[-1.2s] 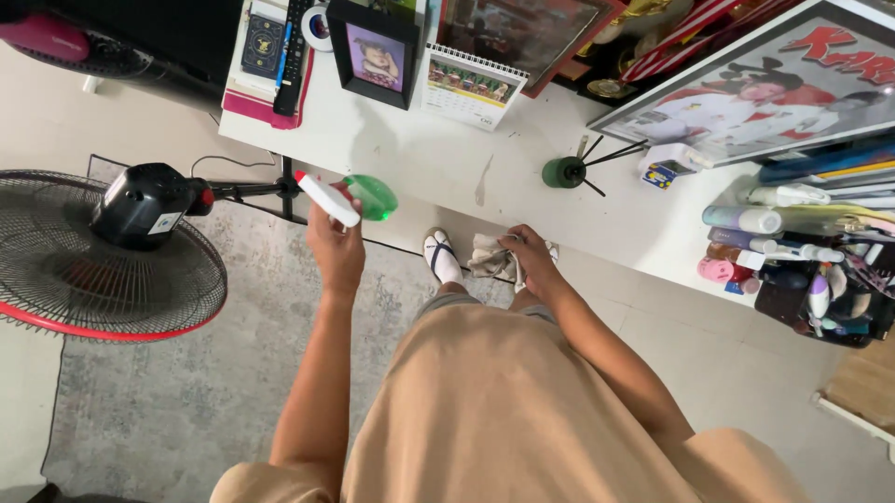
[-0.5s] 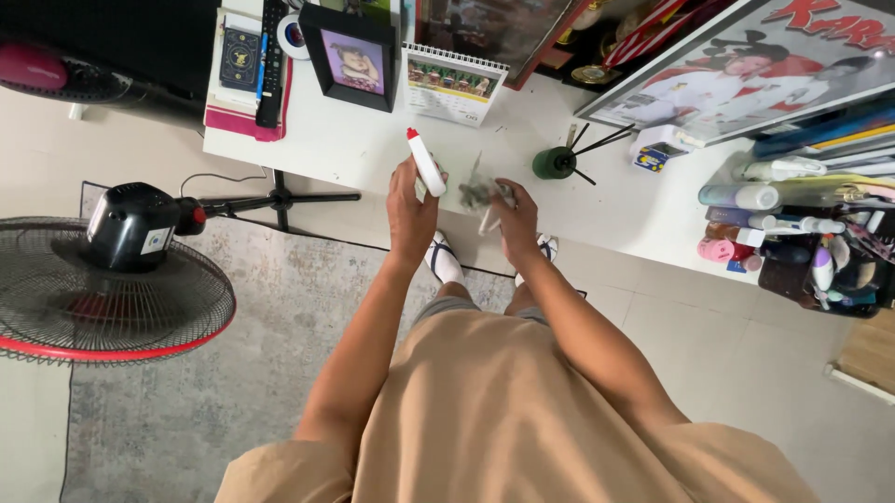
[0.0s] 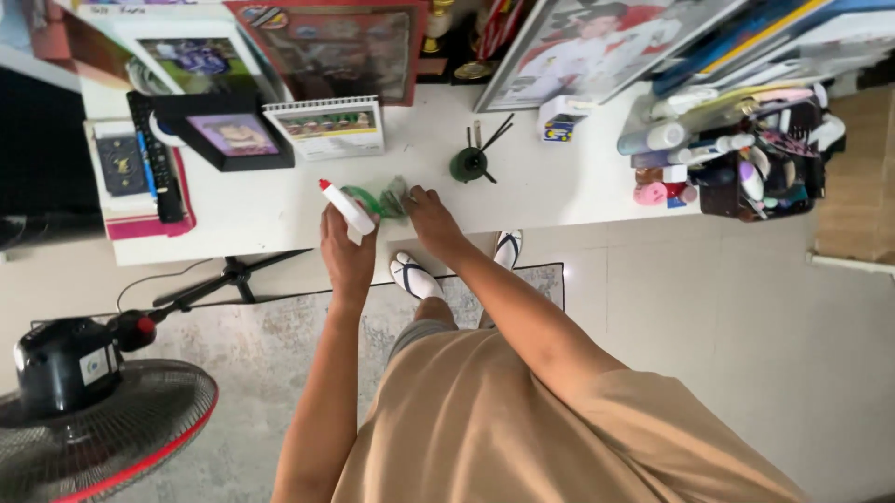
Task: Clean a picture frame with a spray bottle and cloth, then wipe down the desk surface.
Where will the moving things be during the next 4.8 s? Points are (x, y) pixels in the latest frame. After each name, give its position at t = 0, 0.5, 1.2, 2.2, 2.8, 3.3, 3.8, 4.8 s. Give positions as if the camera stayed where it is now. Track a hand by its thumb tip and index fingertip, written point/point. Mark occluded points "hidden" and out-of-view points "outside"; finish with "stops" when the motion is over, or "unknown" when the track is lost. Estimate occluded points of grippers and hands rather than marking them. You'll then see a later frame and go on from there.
green spray bottle with white trigger: (354, 208) (503, 229) (481, 221) (369, 204) stops
grey cleaning cloth: (396, 198) (562, 241) (534, 225) (397, 191) (397, 191) (483, 252) (576, 248) (600, 176)
left hand: (375, 214)/(355, 201) (519, 242)/(509, 219) (499, 235)/(488, 209) (387, 219)/(364, 194) (449, 234)/(421, 212) (489, 251)/(490, 248) (564, 250)/(567, 242) (566, 266)/(562, 268)
right hand: (420, 218)/(404, 202) (584, 242)/(578, 230) (555, 222)/(549, 214) (442, 226)/(443, 208) (521, 269)/(517, 261) (542, 249)/(519, 253) (636, 229)/(616, 211) (604, 196)/(637, 166)

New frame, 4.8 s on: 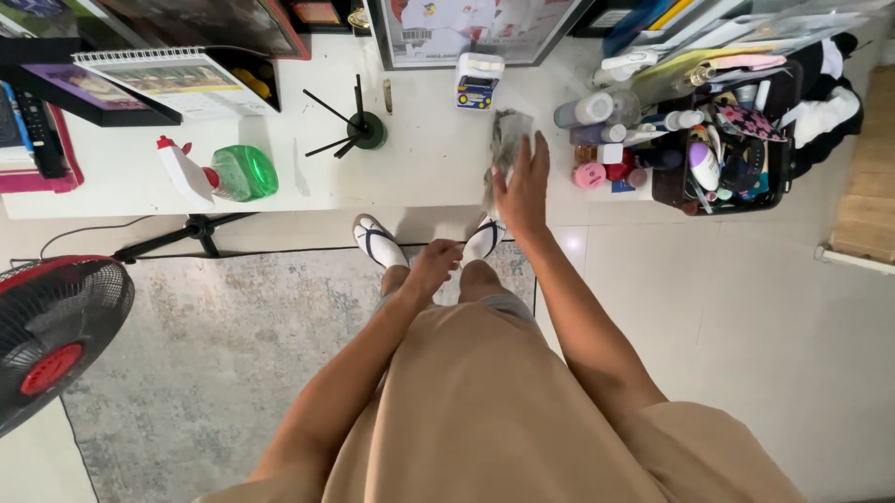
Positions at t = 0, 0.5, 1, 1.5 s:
grey cleaning cloth: (506, 147) (419, 156) (443, 143) (480, 139)
left hand: (458, 249)/(460, 249) (418, 284)/(417, 279) (410, 274)/(410, 271) (396, 275)/(397, 271)
right hand: (497, 171)/(532, 137) (403, 191)/(423, 152) (411, 172)/(443, 142) (437, 164)/(469, 139)

